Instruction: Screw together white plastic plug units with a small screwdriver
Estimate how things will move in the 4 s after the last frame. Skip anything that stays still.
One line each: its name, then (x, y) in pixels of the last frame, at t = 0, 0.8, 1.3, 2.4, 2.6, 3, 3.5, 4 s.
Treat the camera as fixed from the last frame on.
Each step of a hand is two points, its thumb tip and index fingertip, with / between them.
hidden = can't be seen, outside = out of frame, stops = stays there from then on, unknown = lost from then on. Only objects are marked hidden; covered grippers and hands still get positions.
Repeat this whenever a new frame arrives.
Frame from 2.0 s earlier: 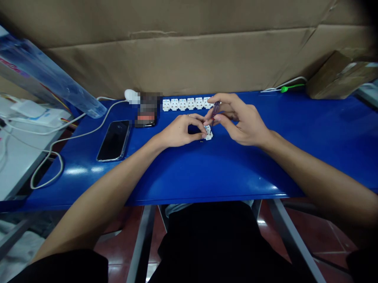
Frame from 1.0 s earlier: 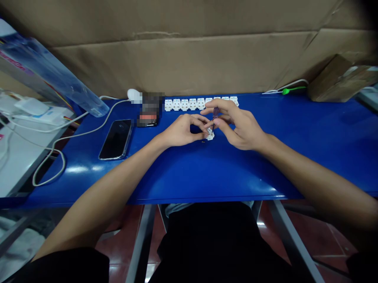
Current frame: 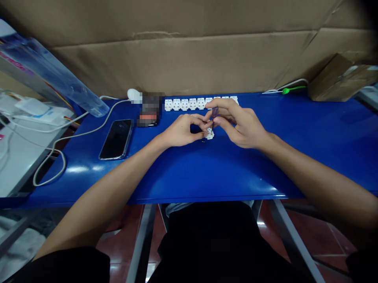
small purple-handled screwdriver: (214, 115) (218, 111) (214, 113) (213, 114) (213, 115) (216, 110) stops
right hand: (218, 121)/(203, 106) (214, 118)/(211, 100) (212, 121)/(203, 102) (213, 122)/(203, 102) (211, 122)/(203, 104) (214, 120)/(204, 100) stops

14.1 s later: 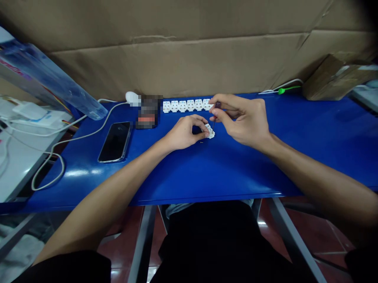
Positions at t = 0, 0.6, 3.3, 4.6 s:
white plastic plug unit: (210, 131) (210, 131) (209, 130) (201, 135)

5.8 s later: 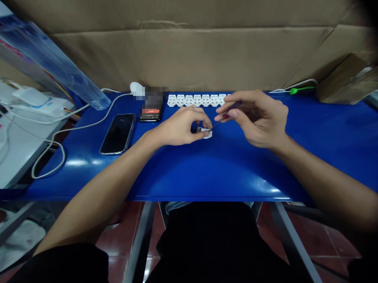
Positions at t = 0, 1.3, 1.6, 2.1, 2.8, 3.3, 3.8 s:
small purple-handled screwdriver: (230, 111) (222, 111) (221, 113) (225, 111) (226, 110) (227, 112) (228, 109)
left hand: (209, 133)/(211, 132) (205, 138)/(209, 139) (205, 138)/(209, 139) (209, 139)/(214, 140) stops
right hand: (227, 116)/(223, 99) (220, 121)/(217, 101) (219, 121)/(216, 102) (223, 119)/(217, 98) (221, 116)/(218, 97) (219, 119)/(218, 102) (218, 115)/(225, 98)

